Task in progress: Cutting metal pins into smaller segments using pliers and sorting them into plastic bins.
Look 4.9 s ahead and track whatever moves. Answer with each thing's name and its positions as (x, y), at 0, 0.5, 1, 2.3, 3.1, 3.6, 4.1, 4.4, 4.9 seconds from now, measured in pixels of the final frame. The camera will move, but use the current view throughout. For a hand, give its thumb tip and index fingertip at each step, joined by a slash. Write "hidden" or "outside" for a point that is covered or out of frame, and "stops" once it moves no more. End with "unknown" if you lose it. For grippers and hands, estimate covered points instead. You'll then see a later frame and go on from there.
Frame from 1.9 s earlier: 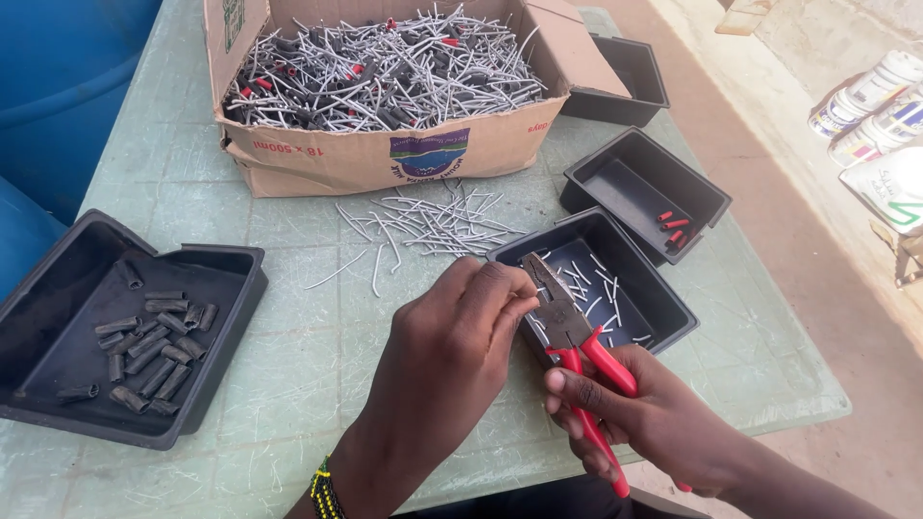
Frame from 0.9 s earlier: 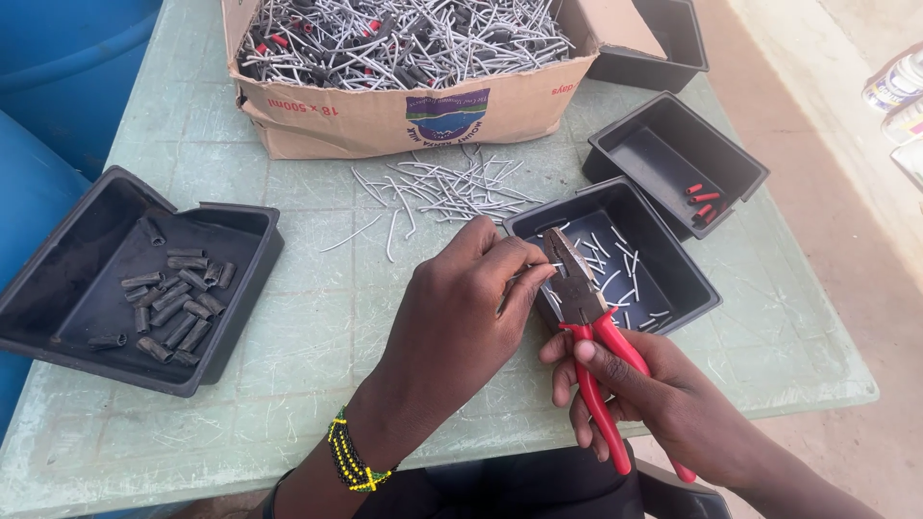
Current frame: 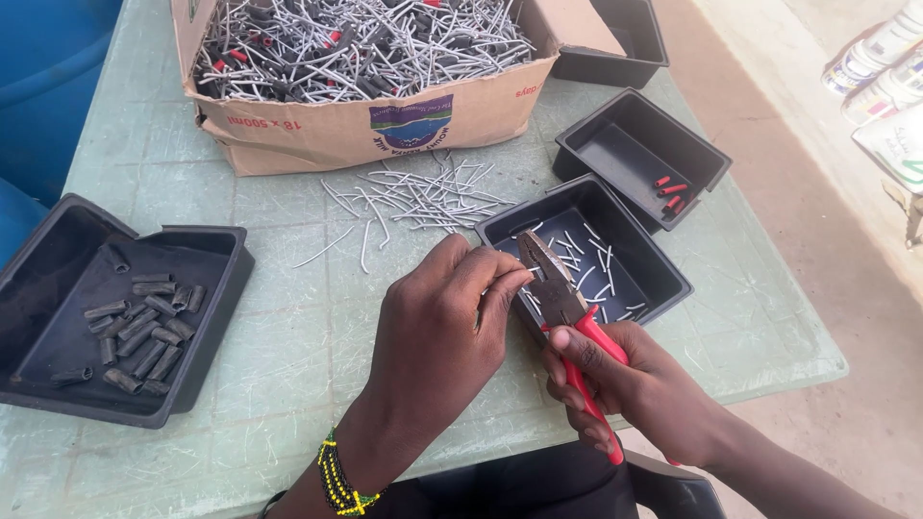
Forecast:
red-handled pliers: (568, 317) (563, 320) (640, 246) (600, 327) (598, 338) (604, 328) (608, 308) (638, 280) (638, 286)
short silver metal pin: (529, 270) (530, 266) (503, 245) (547, 276) (564, 298) (567, 283) (572, 272) (567, 279) (657, 362)
left hand: (522, 270)/(513, 274) (515, 267)/(511, 275) (489, 248)/(488, 256) (540, 276)/(524, 294) (553, 294)/(535, 314) (561, 280)/(541, 303) (566, 275)/(546, 290) (563, 281)/(547, 288) (650, 360)/(640, 363)
right hand: (551, 334)/(569, 394) (558, 348)/(517, 366) (639, 271)/(577, 274) (613, 358)/(550, 335) (563, 375)/(579, 413) (577, 346)/(594, 399) (615, 305)/(554, 348) (652, 275)/(560, 299) (641, 282)/(627, 371)

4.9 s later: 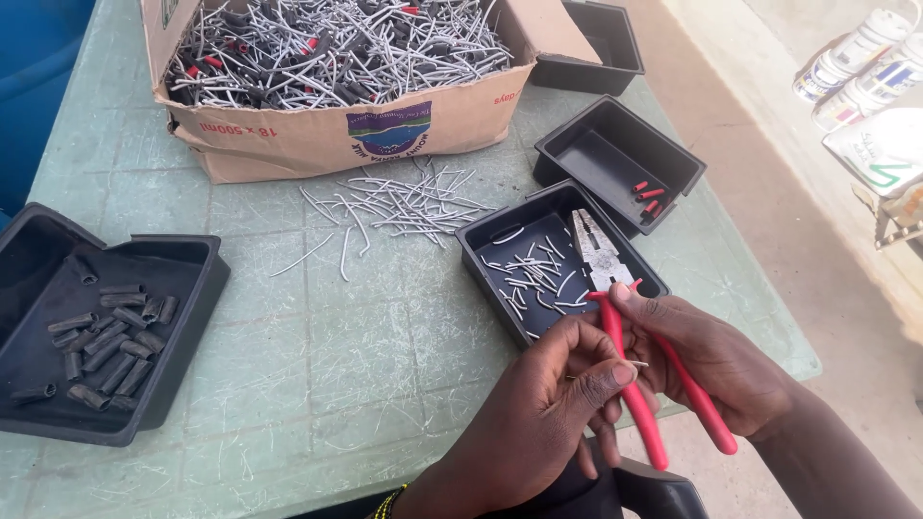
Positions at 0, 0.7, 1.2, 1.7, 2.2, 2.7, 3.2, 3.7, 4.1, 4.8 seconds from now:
red-handled pliers: (614, 288) (632, 291) (620, 301) (625, 331) (612, 347) (607, 309) (621, 289) (621, 397) (600, 409) (595, 403)
short silver metal pin: (633, 363) (621, 374) (567, 312) (573, 316) (535, 253) (537, 263) hidden hidden hidden hidden
long silver metal pin with hooked end: (358, 225) (358, 225) (358, 225) (358, 225) (358, 225) (358, 225) (358, 225) (358, 225) (358, 225) (350, 189)
left hand: (626, 361)/(617, 365) (610, 369)/(591, 370) (563, 315)/(555, 324) (559, 307)/(559, 312) (525, 264)/(533, 276) (523, 275)/(534, 280) (483, 274)/(513, 227) (293, 261)/(308, 234) (333, 251)/(323, 247) (346, 223)/(335, 234)
right hand: (617, 285)/(605, 373) (631, 300)/(620, 362) (616, 321)/(585, 344) (626, 362)/(578, 343) (630, 357)/(587, 405) (622, 312)/(578, 370) (635, 291)/(585, 345) (637, 402)/(584, 455) (607, 419)/(562, 464) (618, 436)/(536, 424)

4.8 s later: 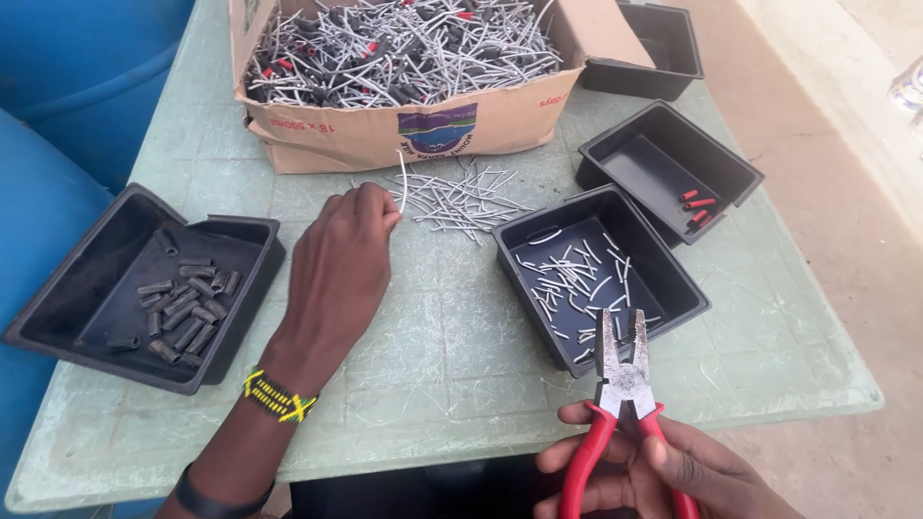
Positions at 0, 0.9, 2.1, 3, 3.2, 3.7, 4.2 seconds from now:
red-handled pliers: (626, 405) (593, 398) (605, 387) (685, 246) (671, 255) (643, 270) (640, 252)
long silver metal pin with hooked end: (402, 183) (572, 339) (579, 341) (656, 192) (638, 205) (615, 224) (603, 206)
left hand: (396, 215)/(386, 225) (541, 344)/(547, 331) (574, 353)/(556, 372) (631, 275)/(663, 256) (608, 265)/(668, 252) (604, 273)/(633, 262) (629, 267)/(621, 226)
right hand: (647, 439)/(564, 421) (599, 433)/(545, 424) (583, 420)/(575, 438) (653, 279)/(648, 302) (641, 289)/(625, 308) (615, 284)/(596, 317) (618, 256)/(613, 311)

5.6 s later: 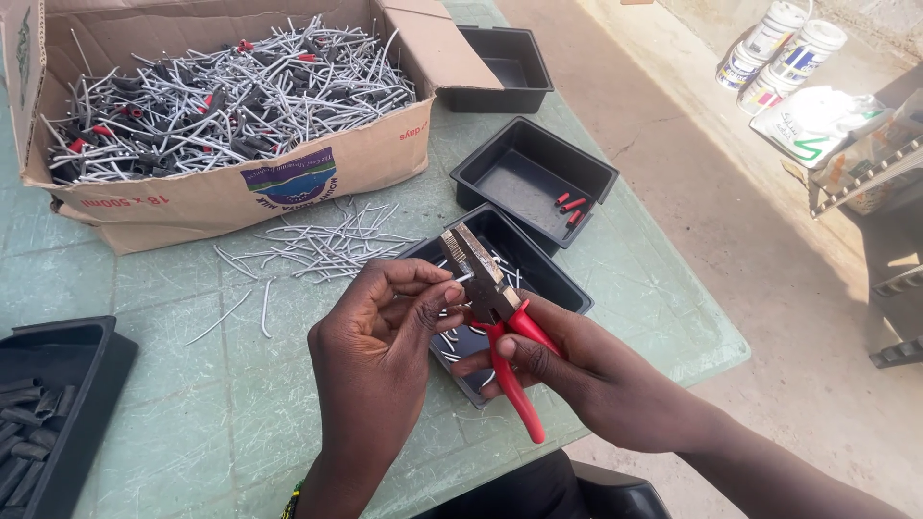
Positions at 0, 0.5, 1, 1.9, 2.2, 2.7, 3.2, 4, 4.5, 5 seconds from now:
red-handled pliers: (503, 316) (528, 324) (515, 310) (506, 272) (500, 281) (509, 295) (521, 299) (559, 257) (567, 237) (562, 230)
long silver metal pin with hooked end: (460, 280) (486, 289) (479, 274) (456, 235) (472, 250) (465, 258) (476, 254) (488, 257) (465, 287) (433, 269)
left hand: (451, 287)/(448, 280) (479, 298)/(476, 294) (475, 279)/(470, 278) (532, 436)/(497, 345) (490, 350)/(439, 295) (454, 274)/(439, 288) (469, 274)/(449, 305) (453, 265)/(457, 287) (468, 283)/(485, 314) (443, 277)/(444, 271)
right hand: (505, 345)/(453, 307) (485, 341)/(481, 374) (496, 324)/(472, 329) (500, 315)/(464, 296) (500, 310)/(468, 294) (506, 329)/(471, 300) (519, 330)/(481, 279) (557, 290)/(520, 233) (566, 271)/(531, 229) (566, 262)/(529, 199)

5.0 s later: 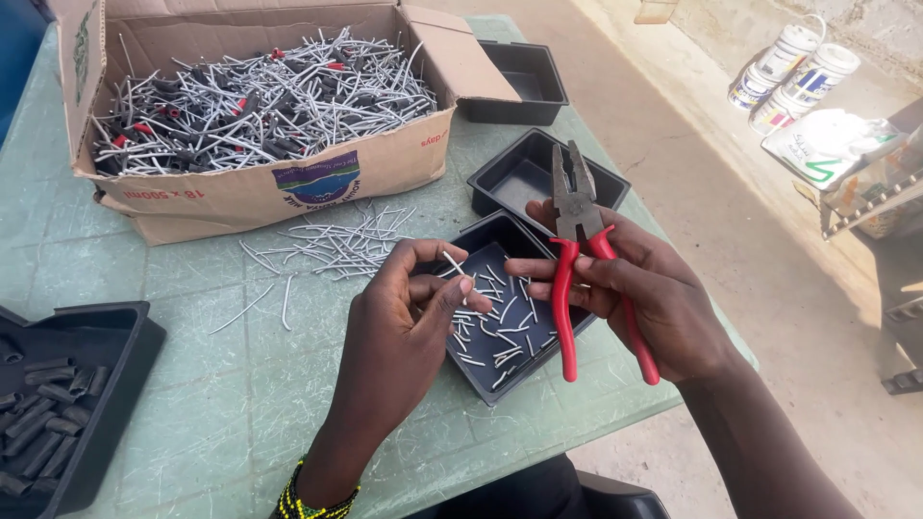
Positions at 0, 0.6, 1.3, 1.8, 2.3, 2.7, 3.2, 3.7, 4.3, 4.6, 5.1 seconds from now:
red-handled pliers: (581, 235) (618, 304) (561, 413) (495, 442) (481, 441) (472, 431) (456, 443) (468, 432) (459, 429) (455, 433) (469, 412)
long silver metal pin with hooked end: (456, 268) (476, 274) hidden hidden hidden hidden hidden hidden hidden hidden hidden
curved silver metal pin: (286, 303) (286, 303) (286, 303) (287, 298) (323, 330) (324, 336) (413, 381) (410, 380) (396, 361) (419, 384) (423, 367)
left hand: (466, 276)/(466, 271) (478, 265)/(461, 267) (267, 294)/(262, 296) (268, 320)/(266, 311) (274, 351)/(286, 338) (327, 356)/(325, 332) (349, 398)/(363, 380) (341, 398)/(351, 379) (358, 396)/(357, 372) (392, 396)/(389, 364) (433, 380)/(413, 401)
right hand: (585, 265)/(550, 205) (619, 333)/(572, 301) (570, 439)/(506, 383) (495, 480)/(459, 386) (483, 483)/(447, 383) (506, 502)/(467, 349) (498, 508)/(461, 345) (543, 495)/(471, 335) (521, 499)/(461, 335) (519, 502)/(454, 333) (480, 463)/(488, 309)

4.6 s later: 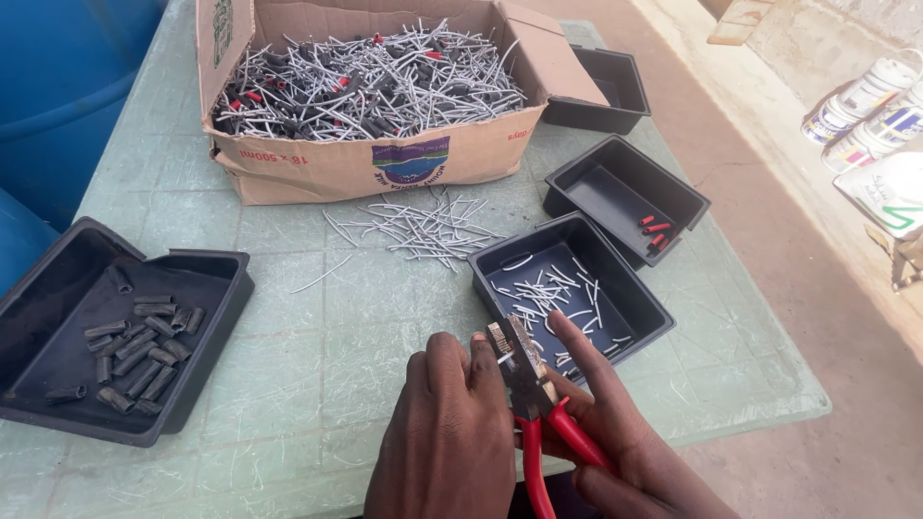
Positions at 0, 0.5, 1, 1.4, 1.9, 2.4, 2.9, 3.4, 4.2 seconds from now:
red-handled pliers: (539, 409) (556, 391) (566, 390) (566, 384) (579, 363) (569, 346) (573, 329) (692, 309) (584, 351)
curved silver metal pin: (503, 359) (508, 343) (516, 340) (520, 340) (534, 325) (532, 300) (541, 275) (667, 256) (537, 316)
left hand: (475, 366)/(477, 335) (513, 358)/(490, 376) (472, 378)/(501, 366) (491, 370)/(500, 370) (569, 406)/(518, 331) (598, 459)/(567, 375) (566, 401)/(579, 355) (602, 403)/(587, 348) (556, 344)/(527, 319)
right hand: (598, 487)/(547, 313) (565, 441)/(583, 294) (565, 430)/(589, 288) (574, 423)/(594, 284) (583, 400)/(616, 262) (581, 383)/(613, 247) (560, 380)/(517, 354) (676, 334)/(618, 354) (571, 382)/(556, 415)

